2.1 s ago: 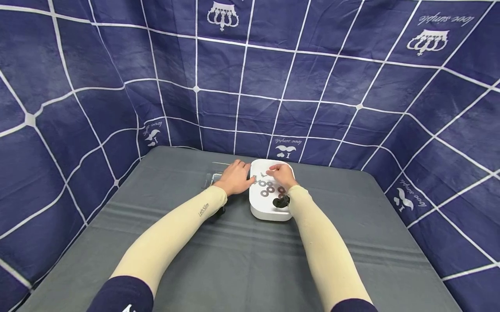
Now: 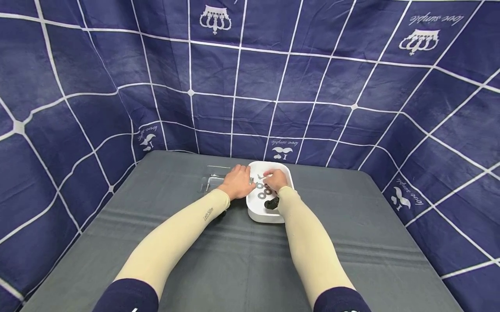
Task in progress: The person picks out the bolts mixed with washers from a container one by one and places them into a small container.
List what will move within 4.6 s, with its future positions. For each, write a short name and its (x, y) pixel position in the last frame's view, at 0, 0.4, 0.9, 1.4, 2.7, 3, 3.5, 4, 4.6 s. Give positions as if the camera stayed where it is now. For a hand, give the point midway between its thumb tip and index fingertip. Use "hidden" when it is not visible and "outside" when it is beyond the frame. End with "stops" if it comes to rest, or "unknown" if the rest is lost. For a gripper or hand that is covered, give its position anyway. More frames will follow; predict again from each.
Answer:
small silver bolt: (259, 177) (259, 177) (259, 177) (261, 177) (261, 173) (260, 169) (255, 167) (249, 164) (244, 164)
left hand: (248, 176) (248, 176) (248, 175) (248, 175) (249, 176) (246, 173) (235, 173) (227, 172) (216, 172)
right hand: (262, 179) (262, 181) (262, 182) (262, 182) (264, 174) (262, 171) (257, 168) (251, 166) (247, 165)

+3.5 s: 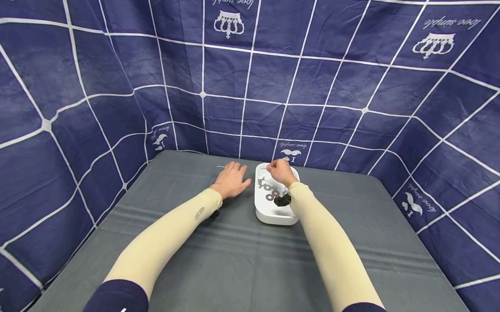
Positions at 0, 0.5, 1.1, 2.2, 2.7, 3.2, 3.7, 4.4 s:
small silver bolt: (264, 168) (259, 165) (254, 165) (245, 163) (238, 163) (231, 164) (228, 169) (228, 170)
left hand: (244, 174) (236, 173) (226, 172) (213, 174) stops
right hand: (266, 169) (259, 167) (256, 166) (245, 165) (240, 164) (231, 165) (227, 168) (228, 170)

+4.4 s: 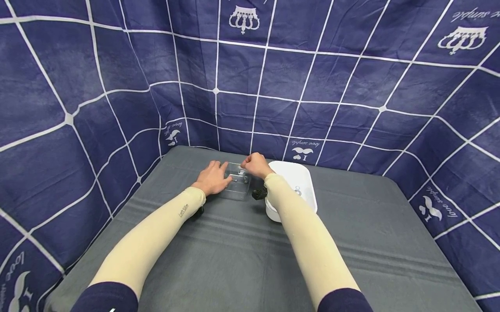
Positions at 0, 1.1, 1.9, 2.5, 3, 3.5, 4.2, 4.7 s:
left hand: (225, 170) (228, 169) (246, 167) (260, 168) (271, 171) (271, 173) stops
right hand: (239, 167) (265, 168) (275, 173) (280, 177) (280, 178) (275, 181) stops

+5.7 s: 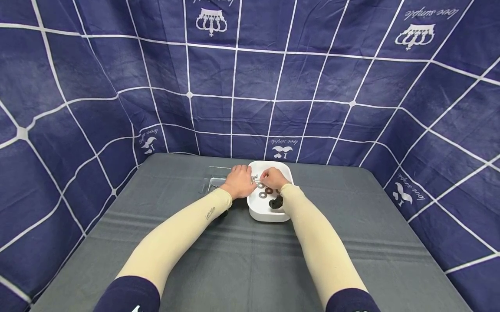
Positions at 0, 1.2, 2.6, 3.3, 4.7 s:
small silver bolt: (258, 179) (257, 172) (237, 166) (226, 167) (219, 168)
left hand: (249, 177) (238, 172) (214, 171) (206, 172) (205, 173)
right hand: (259, 182) (260, 173) (240, 167) (229, 167) (219, 169)

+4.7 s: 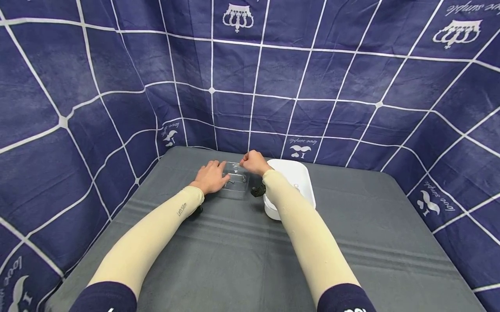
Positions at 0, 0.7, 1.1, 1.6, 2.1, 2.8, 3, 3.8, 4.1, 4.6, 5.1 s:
left hand: (223, 169) (223, 169) (223, 170) (222, 171) (222, 171) (235, 166) (241, 166) (262, 168) (267, 169) stops
right hand: (238, 166) (237, 168) (247, 169) (259, 171) (268, 172) (275, 174) stops

